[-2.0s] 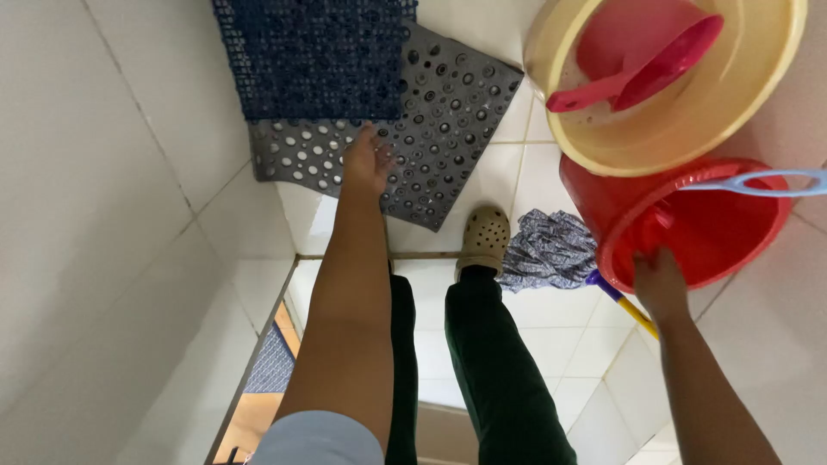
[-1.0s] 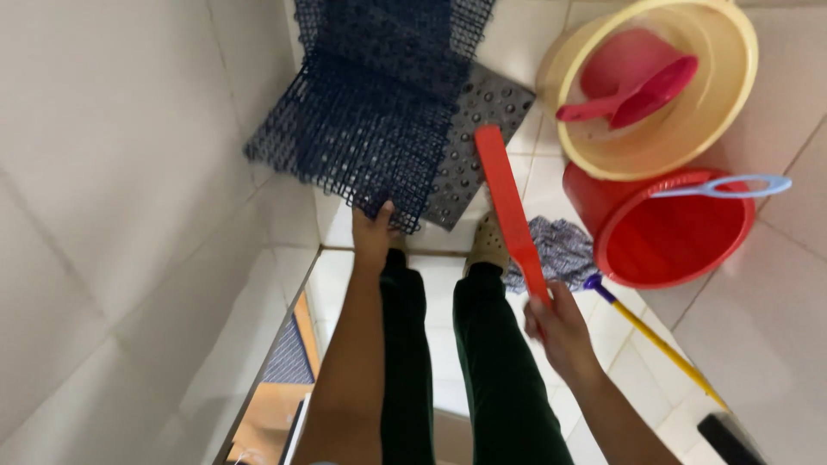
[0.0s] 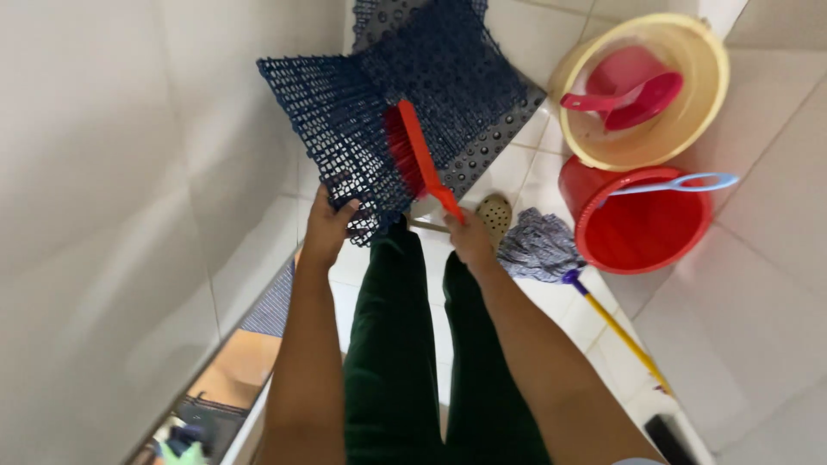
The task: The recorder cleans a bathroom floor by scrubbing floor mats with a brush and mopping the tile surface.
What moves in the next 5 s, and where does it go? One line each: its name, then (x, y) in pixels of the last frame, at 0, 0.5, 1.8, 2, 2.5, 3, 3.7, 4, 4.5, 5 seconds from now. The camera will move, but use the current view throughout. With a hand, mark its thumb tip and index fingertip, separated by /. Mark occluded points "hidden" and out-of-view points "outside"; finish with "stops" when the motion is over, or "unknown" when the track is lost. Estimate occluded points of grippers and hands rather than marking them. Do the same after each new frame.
dark blue plastic lattice mat: (394, 110) (297, 210) outside outside outside outside outside hidden hidden hidden
red hand brush: (420, 155) (474, 253) outside outside outside outside outside outside outside outside
left hand: (357, 202)/(341, 176) (273, 297)/(261, 256) outside outside outside outside unknown
right hand: (445, 217)/(441, 217) (492, 346)/(495, 347) outside outside outside outside outside outside outside outside

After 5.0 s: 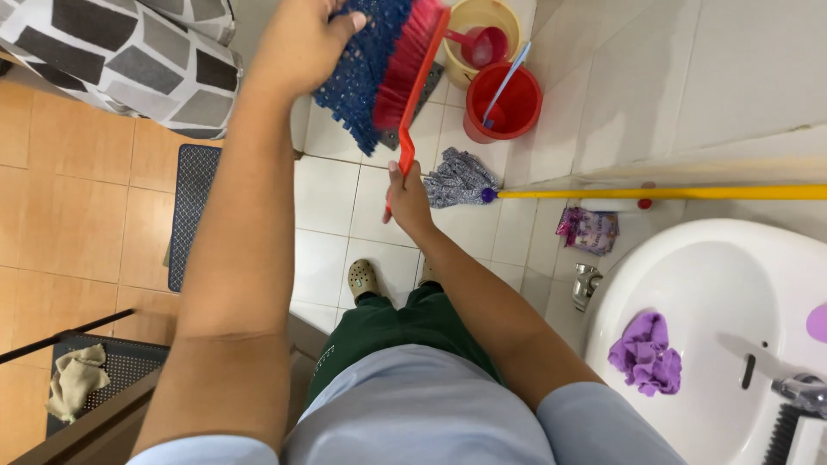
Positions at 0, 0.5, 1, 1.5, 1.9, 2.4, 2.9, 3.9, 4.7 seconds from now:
dark blue plastic lattice mat: (364, 58) (357, 62) (353, 74) (358, 86) (362, 95) (368, 109) (392, 117) (399, 81) (438, 108)
red hand brush: (411, 88) (394, 85) (396, 109) (402, 134) (438, 112) (430, 135) (443, 135) (471, 145) (475, 161)
left hand: (363, 20)/outside (340, 26)/(342, 11) (318, 22)/(316, 14) unknown
right hand: (392, 164)/(394, 171) (388, 167)/(386, 168) (391, 168)/(387, 180) (401, 175)/(403, 189) (428, 166)/(428, 178) (428, 179)/(438, 181) (430, 181)/(440, 179) (457, 145)/(463, 139) (478, 145)/(479, 140)

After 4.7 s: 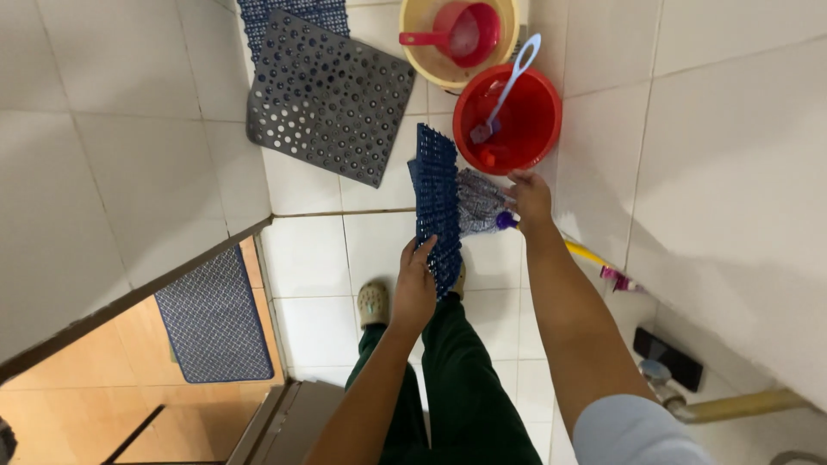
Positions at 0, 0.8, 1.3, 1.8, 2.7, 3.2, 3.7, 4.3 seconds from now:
dark blue plastic lattice mat: (437, 207) (422, 350) (455, 407) (577, 388) (620, 374) (569, 292) stops
left hand: (424, 268)/(433, 234) (392, 357)/(413, 320) (402, 384)/(408, 371) (534, 386)/(550, 373) (545, 387)/(575, 373) (452, 354)/(462, 330) (342, 280)/(340, 256) (312, 161)/(303, 147)
right hand: (513, 187)/(513, 175) (457, 399)/(459, 381) (496, 459)/(498, 444) (619, 419)/(635, 421) (652, 430)/(653, 426) (593, 400)/(587, 398) (425, 268)/(424, 265) (387, 145)/(392, 143)

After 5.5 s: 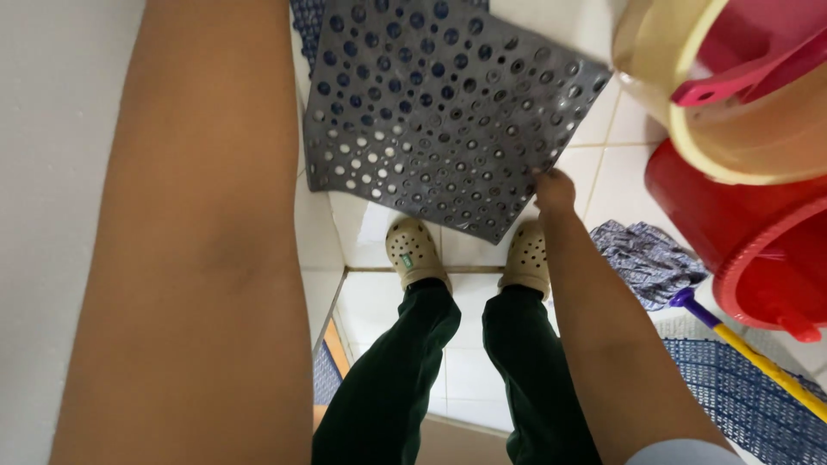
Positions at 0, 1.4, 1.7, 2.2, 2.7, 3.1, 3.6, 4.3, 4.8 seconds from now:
gray perforated rubber mat: (439, 116) (413, 255) (505, 318) outside outside outside outside stops
dark blue plastic lattice mat: (310, 23) hidden outside outside outside outside outside stops
string mop with yellow handle: (762, 362) (762, 362) (762, 362) (762, 362) (762, 362) (762, 362) (762, 362) outside outside
left hand: (346, 12)/outside outside outside outside outside outside outside outside unknown
right hand: (533, 170)/(535, 171) (347, 437)/(354, 415) outside outside outside outside outside unknown

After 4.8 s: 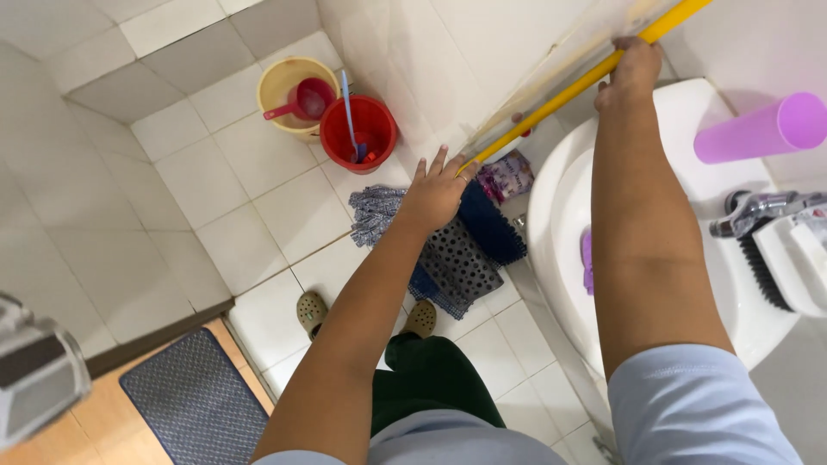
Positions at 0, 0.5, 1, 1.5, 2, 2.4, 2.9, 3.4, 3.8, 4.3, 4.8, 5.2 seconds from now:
string mop with yellow handle: (569, 93) (552, 90) (426, 155) (414, 248) (439, 268) (428, 288) (422, 323) (426, 329) (427, 327) (459, 353) (475, 374) (458, 356)
left hand: (448, 193)/(474, 163) (437, 210)/(451, 165) (385, 294)/(356, 233) (399, 344)/(393, 321) (459, 371)/(451, 362) (450, 386)/(446, 379) (442, 411)/(430, 394) (447, 415)/(434, 397) (450, 418)/(434, 403) (484, 442)/(471, 420) outside/(523, 449) (502, 455)/(505, 433)
right hand: (621, 43)/(636, 32) (521, 85)/(535, 99) (351, 240)/(371, 256) (381, 378)/(396, 379) (457, 417)/(471, 408) (450, 425)/(464, 415) (435, 435)/(449, 432) (441, 442)/(453, 438) (453, 442)/(456, 424) outside outside outside

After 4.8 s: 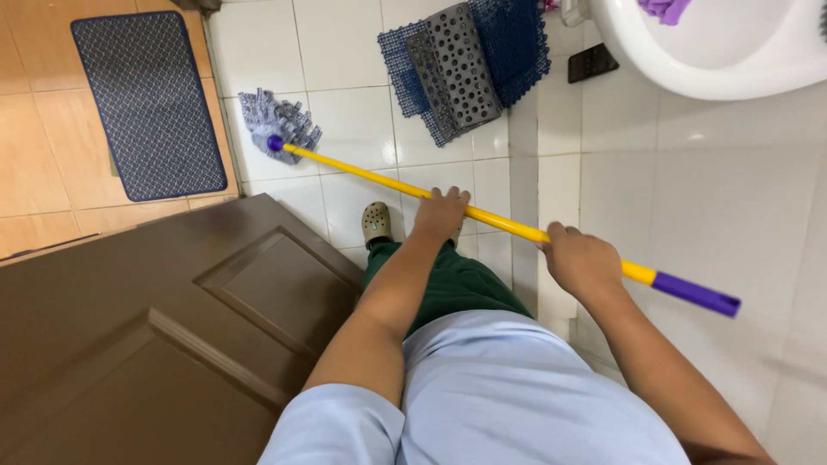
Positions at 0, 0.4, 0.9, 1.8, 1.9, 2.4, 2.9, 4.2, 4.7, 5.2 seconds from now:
string mop with yellow handle: (433, 198) (410, 173) (390, 162) (412, 153) (414, 150) (472, 195) (459, 139) outside outside outside
left hand: (459, 212)/(465, 196) (443, 200)/(453, 184) (414, 195)/(416, 169) (428, 208)/(439, 167) (423, 207)/(438, 163) (497, 268)/(529, 234) (459, 212)/(481, 166) (483, 11)/(462, 14) (447, 22)/(426, 9) (432, 62)/(430, 51)
right hand: (541, 243)/(558, 243) (508, 242)/(525, 241) (470, 220)/(482, 214) (487, 207)/(502, 206) (490, 202)/(506, 201) (575, 291)/(579, 301) (515, 212)/(522, 223) outside outside (443, 50)/(427, 41)

